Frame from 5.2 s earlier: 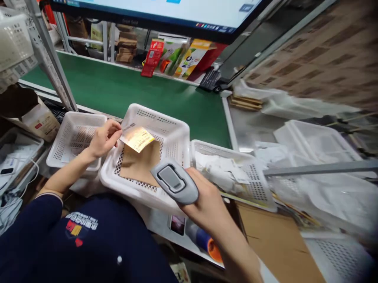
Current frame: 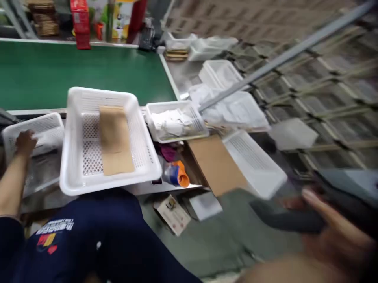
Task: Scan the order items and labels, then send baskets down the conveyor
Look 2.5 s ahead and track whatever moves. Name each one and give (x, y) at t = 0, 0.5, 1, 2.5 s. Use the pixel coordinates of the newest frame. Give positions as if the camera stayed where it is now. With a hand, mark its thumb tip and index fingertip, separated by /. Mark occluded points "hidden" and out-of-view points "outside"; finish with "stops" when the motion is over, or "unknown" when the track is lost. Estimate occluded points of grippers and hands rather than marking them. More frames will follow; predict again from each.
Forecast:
grey handheld barcode scanner: hidden (355, 216) (219, 173) (118, 158)
white barcode label: hidden hidden (36, 114) (86, 143)
small dark item in clear packet: hidden hidden (46, 141) (31, 132)

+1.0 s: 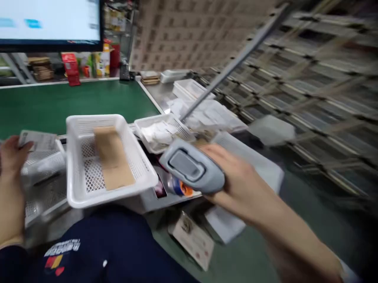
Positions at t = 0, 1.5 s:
grey handheld barcode scanner: (192, 167) (113, 169)
white barcode label: (38, 141) (84, 160)
small dark item in clear packet: (46, 165) (33, 157)
left hand: (39, 142)/(29, 144) (49, 159)/(41, 160)
right hand: (195, 176)/(182, 160) (124, 171)/(103, 161)

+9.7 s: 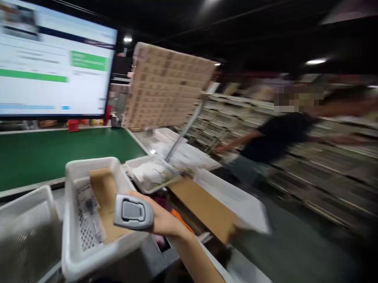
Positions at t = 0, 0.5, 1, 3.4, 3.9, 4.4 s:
grey handheld barcode scanner: (133, 213) (115, 208) outside hidden hidden (115, 230)
stack of white plastic baskets: (97, 212) (97, 212) hidden (90, 163) (67, 135) (67, 135)
white perforated plastic basket: (28, 236) (28, 236) (28, 236) (28, 236) (28, 236) outside
brown paper envelope: (108, 203) (108, 203) hidden (99, 159) hidden hidden
clear plastic bag: hidden hidden outside (82, 163) hidden hidden
right hand: (131, 235)/(123, 207) (114, 218)/(98, 207) outside unknown

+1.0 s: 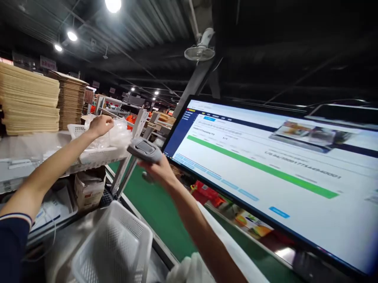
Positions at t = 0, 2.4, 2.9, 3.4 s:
grey handheld barcode scanner: (145, 152) hidden hidden outside
stack of white plastic baskets: hidden outside (211, 213) (211, 213)
white perforated plastic basket: (115, 248) (115, 248) (115, 248) outside
clear plastic bag: (115, 132) (206, 265) hidden hidden
left hand: (113, 126)/(114, 125) outside (193, 253)/(182, 241) outside

